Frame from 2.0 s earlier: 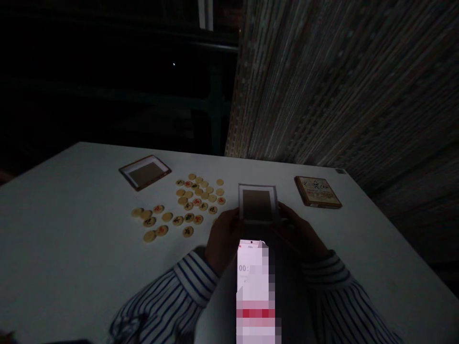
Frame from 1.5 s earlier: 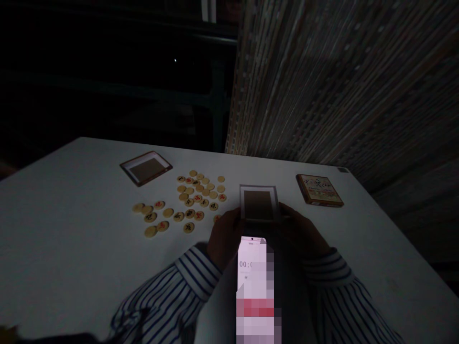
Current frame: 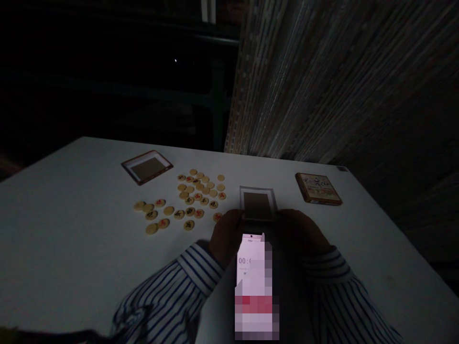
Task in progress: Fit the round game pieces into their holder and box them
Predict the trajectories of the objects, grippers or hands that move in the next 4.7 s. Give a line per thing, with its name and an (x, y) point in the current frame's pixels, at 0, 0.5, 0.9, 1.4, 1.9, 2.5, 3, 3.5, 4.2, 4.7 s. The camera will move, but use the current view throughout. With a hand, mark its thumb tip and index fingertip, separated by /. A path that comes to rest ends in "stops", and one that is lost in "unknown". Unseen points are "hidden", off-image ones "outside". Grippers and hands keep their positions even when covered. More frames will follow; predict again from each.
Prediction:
left hand: (242, 219)/(246, 212) (243, 220)/(247, 213) (243, 221)/(246, 215) (243, 222)/(247, 220) (243, 223)/(247, 221) (241, 223)/(244, 218) (222, 213)/(227, 206) (219, 218)/(223, 211) (219, 220)/(222, 216) (224, 218)/(226, 207)
right hand: (279, 220)/(275, 213) (278, 221)/(275, 220) (278, 222)/(276, 223) (278, 223)/(275, 222) (279, 223)/(275, 221) (278, 223)/(275, 217) (280, 216)/(276, 209) (264, 215)/(259, 209) (262, 221)/(257, 214) (265, 220)/(259, 214)

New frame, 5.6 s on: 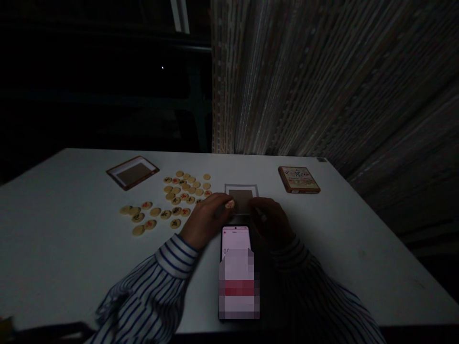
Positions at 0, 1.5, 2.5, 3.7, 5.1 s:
round wooden piece with red character: (229, 204) hidden (257, 202) hidden hidden
left hand: (232, 208)/(235, 199) (240, 204)/(241, 201) (225, 204)/(226, 201) stops
right hand: (253, 207)/(247, 206) (243, 209)/(241, 203) (260, 205)/(257, 200) (256, 209)/(254, 206) (257, 211)/(255, 210)

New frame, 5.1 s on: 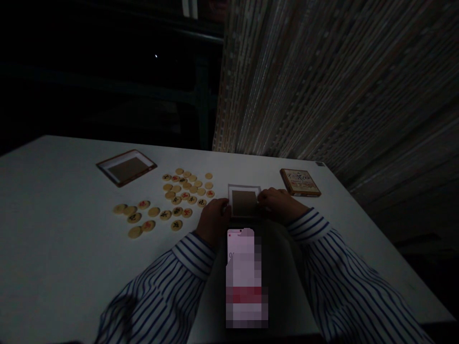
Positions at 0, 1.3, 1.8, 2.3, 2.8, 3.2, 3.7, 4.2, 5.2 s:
right hand: (262, 213)/(259, 213) (260, 211)/(258, 211) (261, 213)/(260, 208) (261, 211)/(260, 209) (261, 211)/(260, 210) (261, 211)/(260, 210) (261, 213)/(259, 209) (261, 211)/(258, 210) (264, 208)/(260, 202)

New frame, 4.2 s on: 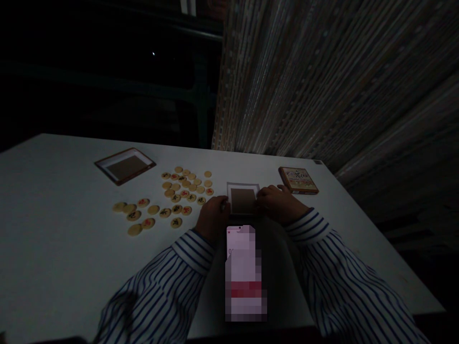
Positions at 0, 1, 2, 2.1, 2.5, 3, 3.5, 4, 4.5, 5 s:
round wooden piece with red character: (186, 210) (186, 210) (186, 210) (186, 210) (186, 210) (187, 210) (187, 200) (195, 197) (217, 178) (232, 191)
left hand: (228, 203)/(228, 199) (226, 207)/(228, 201) (191, 213)/(190, 202) (191, 214)/(190, 203) (189, 214)/(189, 205) (190, 212)/(189, 204) (192, 205)/(191, 195) (204, 201)/(197, 192) (227, 182)/(219, 173) (239, 195)/(234, 186)
right hand: (260, 208)/(257, 207) (263, 205)/(259, 199) (253, 199)/(248, 194) (245, 199)/(241, 194) (227, 210)/(224, 204) (234, 207)/(230, 203) (240, 205)/(235, 200) (255, 194)/(251, 190) (262, 192)/(257, 187) (260, 188)/(254, 184)

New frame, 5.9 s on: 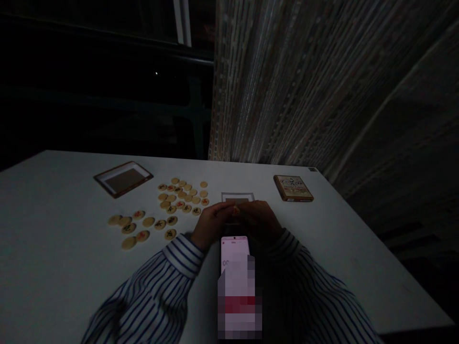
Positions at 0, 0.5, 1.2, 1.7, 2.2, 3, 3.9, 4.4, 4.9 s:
round wooden piece with red character: (235, 210) (238, 210) (249, 207) (245, 211) hidden hidden hidden hidden hidden
left hand: (234, 208)/(236, 205) (233, 207)/(234, 207) (221, 210)/(222, 205) stops
right hand: (237, 216)/(232, 211) (239, 212)/(237, 214) (251, 211)/(248, 204) (248, 214)/(246, 210) (245, 216)/(248, 216) (248, 218)/(246, 219) (248, 220)/(245, 222) (246, 218)/(243, 219) (247, 220)/(244, 222)

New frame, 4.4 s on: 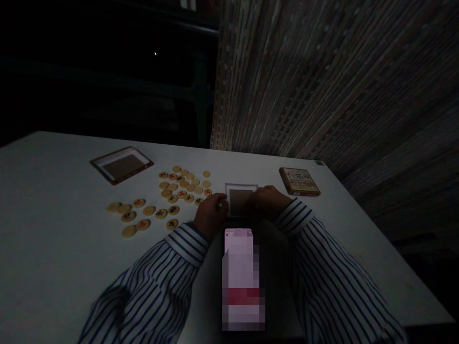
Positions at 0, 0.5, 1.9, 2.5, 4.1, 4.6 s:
left hand: (225, 202)/(227, 198) (225, 202)/(227, 198) (225, 202)/(227, 198) (225, 202)/(228, 198) (209, 182)/(204, 185) (211, 192)/(205, 190)
right hand: (251, 211)/(247, 211) (252, 213)/(248, 215) (255, 209)/(254, 209) (254, 209)/(255, 210) (256, 167)/(251, 163) (249, 177)/(247, 175)

